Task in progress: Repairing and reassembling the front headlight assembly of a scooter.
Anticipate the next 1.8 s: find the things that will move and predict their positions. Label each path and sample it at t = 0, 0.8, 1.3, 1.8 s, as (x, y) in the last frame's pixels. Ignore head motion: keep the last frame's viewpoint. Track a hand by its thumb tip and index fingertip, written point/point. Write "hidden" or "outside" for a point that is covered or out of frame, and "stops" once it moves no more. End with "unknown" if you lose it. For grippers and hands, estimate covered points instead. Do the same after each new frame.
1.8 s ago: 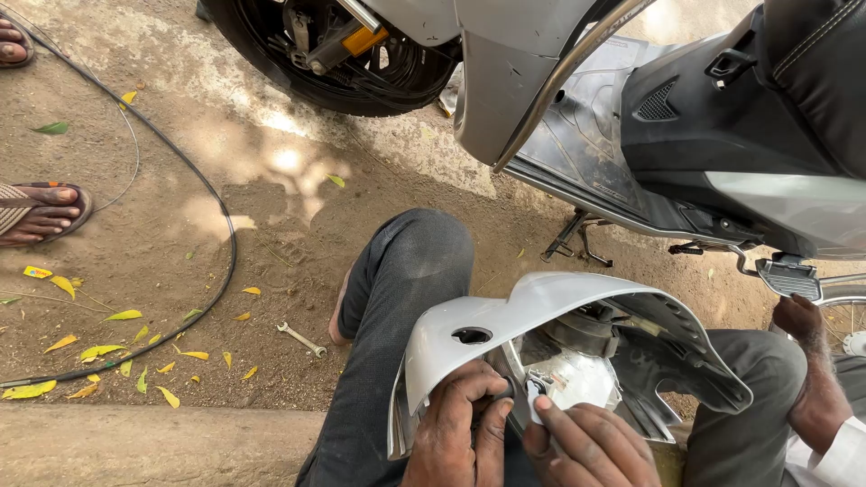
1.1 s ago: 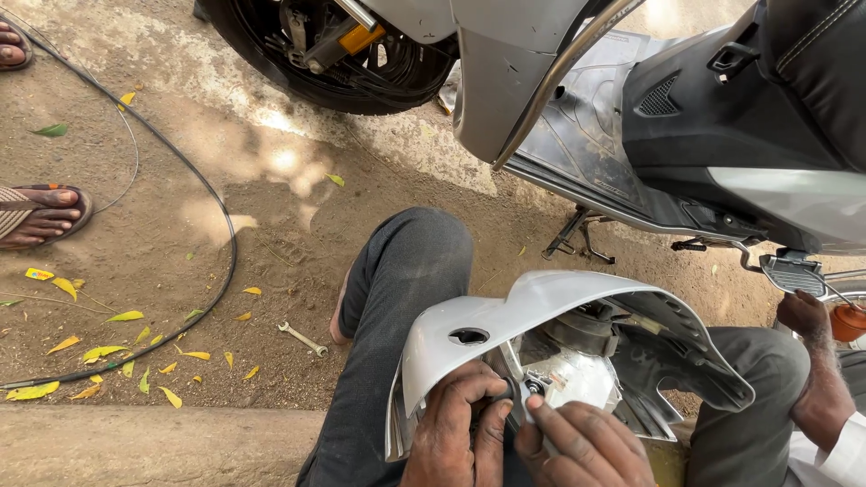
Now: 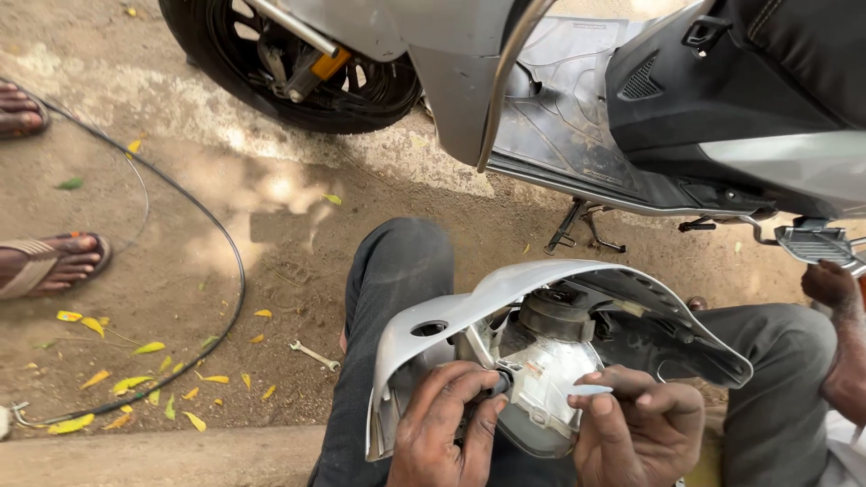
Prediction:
silver headlight cowl: (548, 304) (626, 323) stops
headlight reflector unit: (544, 358) (571, 357) stops
small grey plastic shard: (590, 390) (571, 380) (530, 363) (522, 362)
left hand: (497, 400)/(490, 382) (503, 386)/(500, 360) (512, 388)/(508, 360) (513, 391)/(509, 359)
right hand: (607, 389)/(645, 398) (606, 387)/(629, 377) (556, 374)/(578, 369) (542, 371)/(574, 379)

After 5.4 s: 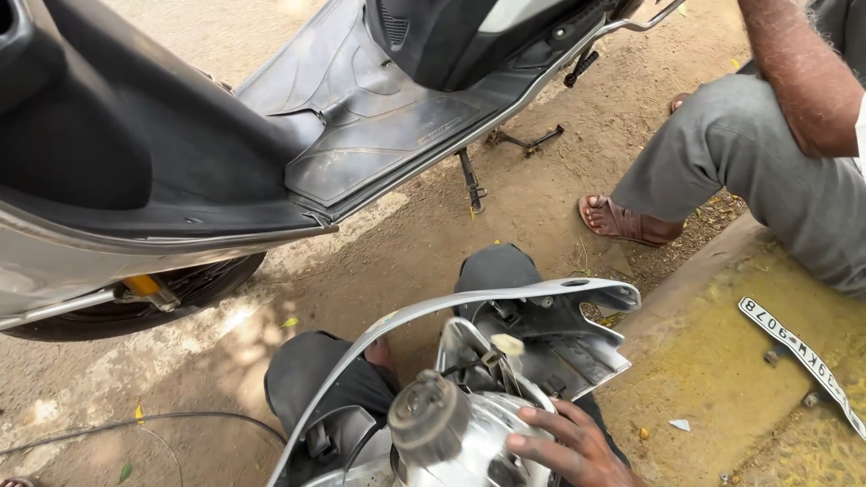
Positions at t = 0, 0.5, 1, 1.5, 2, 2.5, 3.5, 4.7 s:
silver headlight cowl: hidden hidden (446, 367) (456, 373) (421, 375) (416, 376) (383, 344) (446, 378)
headlight reflector unit: (460, 436) (467, 433) (477, 438) (467, 415) (424, 388) (422, 385) (397, 358) (458, 385)
right hand: outside/(519, 445) (525, 477)/(534, 418) (524, 474)/(531, 437) (511, 442)/(520, 406) (484, 404)/(469, 364) (479, 405)/(456, 360) (491, 421)/(449, 390) (467, 480)/(444, 445)

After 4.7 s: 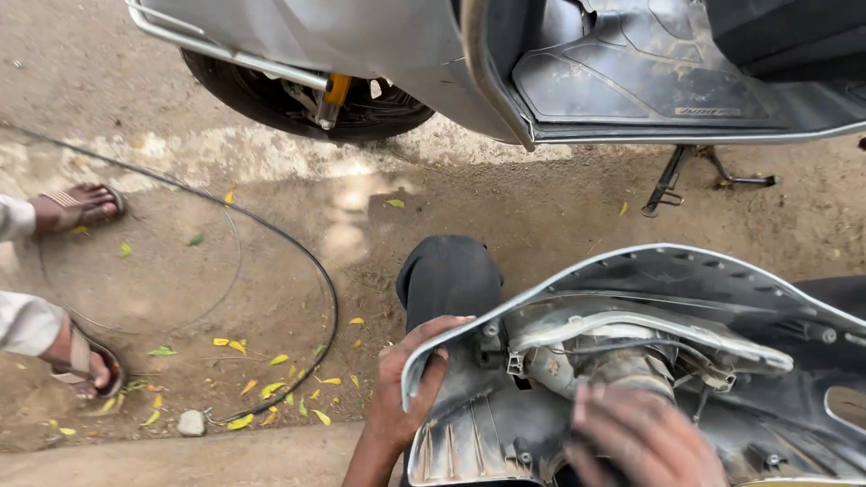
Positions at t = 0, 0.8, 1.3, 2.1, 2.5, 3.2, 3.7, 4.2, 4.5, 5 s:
silver headlight cowl: (636, 352) (633, 364) (643, 381) (623, 358) (625, 357) (632, 364) stops
left hand: (445, 351)/(460, 321) (448, 375)/(341, 313) (467, 372)/(469, 305) (446, 347)/(450, 316) (472, 391)/(460, 364) (452, 339)/(465, 331) (470, 338)/(472, 330) (470, 336)/(474, 330) (473, 337)/(474, 326) (472, 338)/(462, 332)
right hand: (569, 448)/(576, 405) (517, 356)/(542, 295) (517, 365)/(539, 298) (519, 345)/(526, 293) (541, 341)/(524, 290) (563, 321)/(546, 301) (563, 321)/(544, 299) (578, 320)/(558, 306) (571, 320)/(554, 304) (569, 325)/(551, 303)

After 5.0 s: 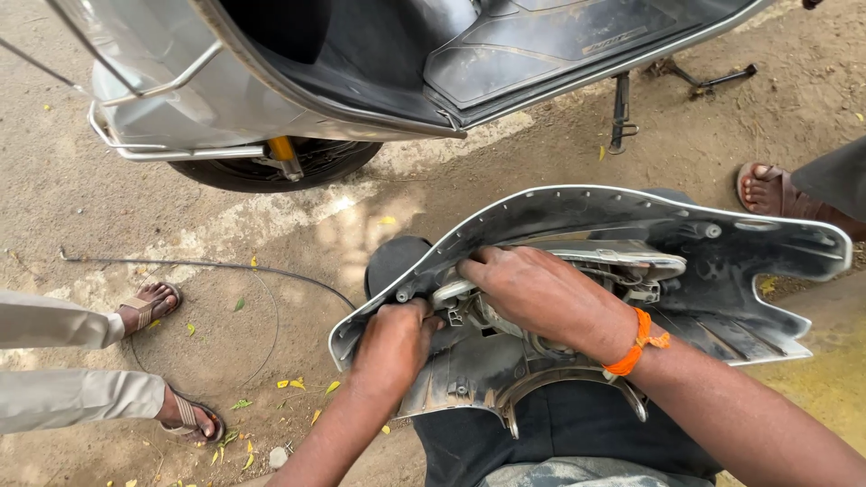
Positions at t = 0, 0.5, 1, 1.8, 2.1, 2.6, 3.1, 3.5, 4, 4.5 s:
silver headlight cowl: (575, 300) (574, 294) (559, 294) (501, 298) (548, 300) (532, 313) (528, 301) (535, 311) (545, 319) (540, 314)
headlight reflector unit: (558, 291) (557, 288) (552, 291) (499, 306) (534, 292) (517, 303) (548, 312) (522, 306) (521, 304) (515, 303)
left hand: (436, 323)/(428, 320) (430, 316)/(426, 317) (432, 315)/(427, 319) (428, 311)/(423, 317) (422, 325)/(418, 322) (430, 344)/(400, 341) (534, 359)/(505, 297) (650, 321)/(655, 248) (639, 289)/(629, 255) (640, 281)/(623, 243)
right hand: (488, 286)/(468, 272) (483, 286)/(475, 278) (480, 288)/(465, 280) (461, 302)/(443, 284) (462, 290)/(452, 279) (461, 343)/(465, 314) (749, 314)/(763, 297) (684, 326)/(677, 317) (678, 318)/(660, 293) (657, 296)/(666, 292)

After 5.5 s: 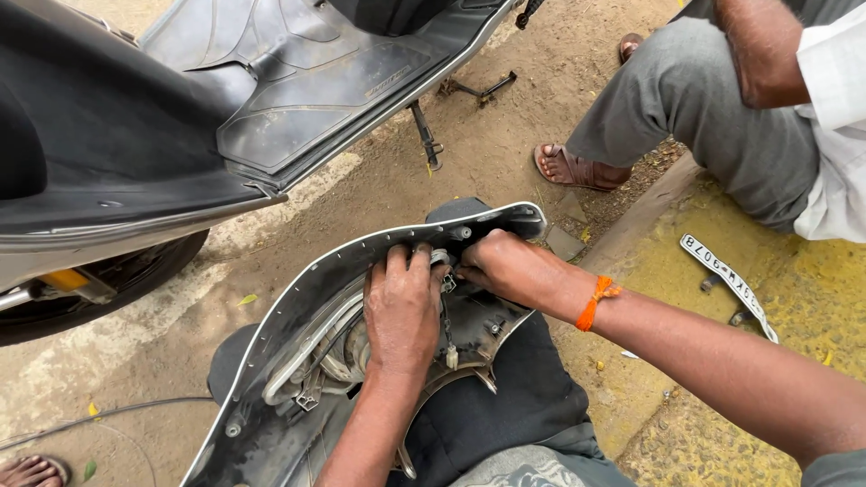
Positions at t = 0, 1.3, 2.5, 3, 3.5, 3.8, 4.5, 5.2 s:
silver headlight cowl: (372, 338) (429, 305) (489, 297) (483, 270) (440, 376) (416, 425) (369, 436) (425, 402)
headlight reflector unit: (352, 341) (401, 342) (475, 324) (477, 283) (416, 416) (418, 454) (410, 457) (429, 406)
left hand: (443, 270)/(425, 244) (472, 278)/(472, 231) (432, 275)/(461, 220) (400, 320)/(362, 284) unknown
right hand: (460, 277)/(473, 274) (493, 276)/(495, 253) (547, 259)/(556, 240) (471, 226)/(476, 168) (344, 420)/(332, 394) (341, 450)/(335, 409) (348, 469)/(350, 415) (376, 483)/(357, 462)

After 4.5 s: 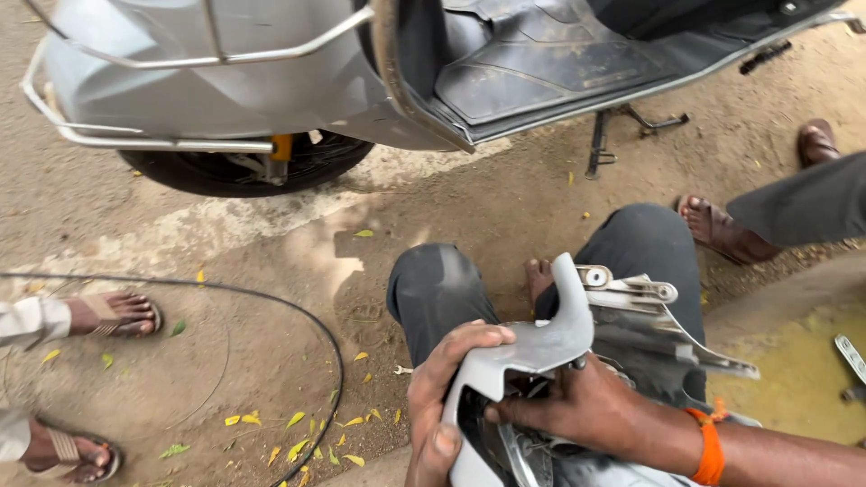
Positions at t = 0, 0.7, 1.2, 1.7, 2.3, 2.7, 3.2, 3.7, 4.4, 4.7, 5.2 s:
silver headlight cowl: (568, 386) (608, 378) (619, 368) (623, 352) (630, 343) (637, 339) (622, 344) (597, 364) (593, 358) (613, 356) (631, 361)
headlight reflector unit: (568, 426) (594, 385) (599, 360) (599, 342) (606, 334) (606, 329) (601, 341) (580, 343) (588, 341) (599, 345) (620, 356)
left hand: (451, 428)/(499, 337) outside/(440, 386) (473, 435)/(463, 436) (468, 392)/(469, 385) (478, 371)/(481, 371) (474, 364)/(477, 363) (483, 386)/(487, 367) (547, 344)/(552, 324) (562, 333)/(570, 307) (518, 350)/(526, 319) (483, 373)/(488, 357)
right hand: (498, 414)/(493, 364) (511, 440)/(490, 413) (503, 403)/(496, 379) (511, 382)/(518, 369) (512, 370)/(520, 356) (510, 364)/(524, 352) (671, 386)/(690, 370) (672, 353)/(701, 349) (687, 347)/(705, 361) (697, 354)/(719, 360) (736, 380)/(750, 389)

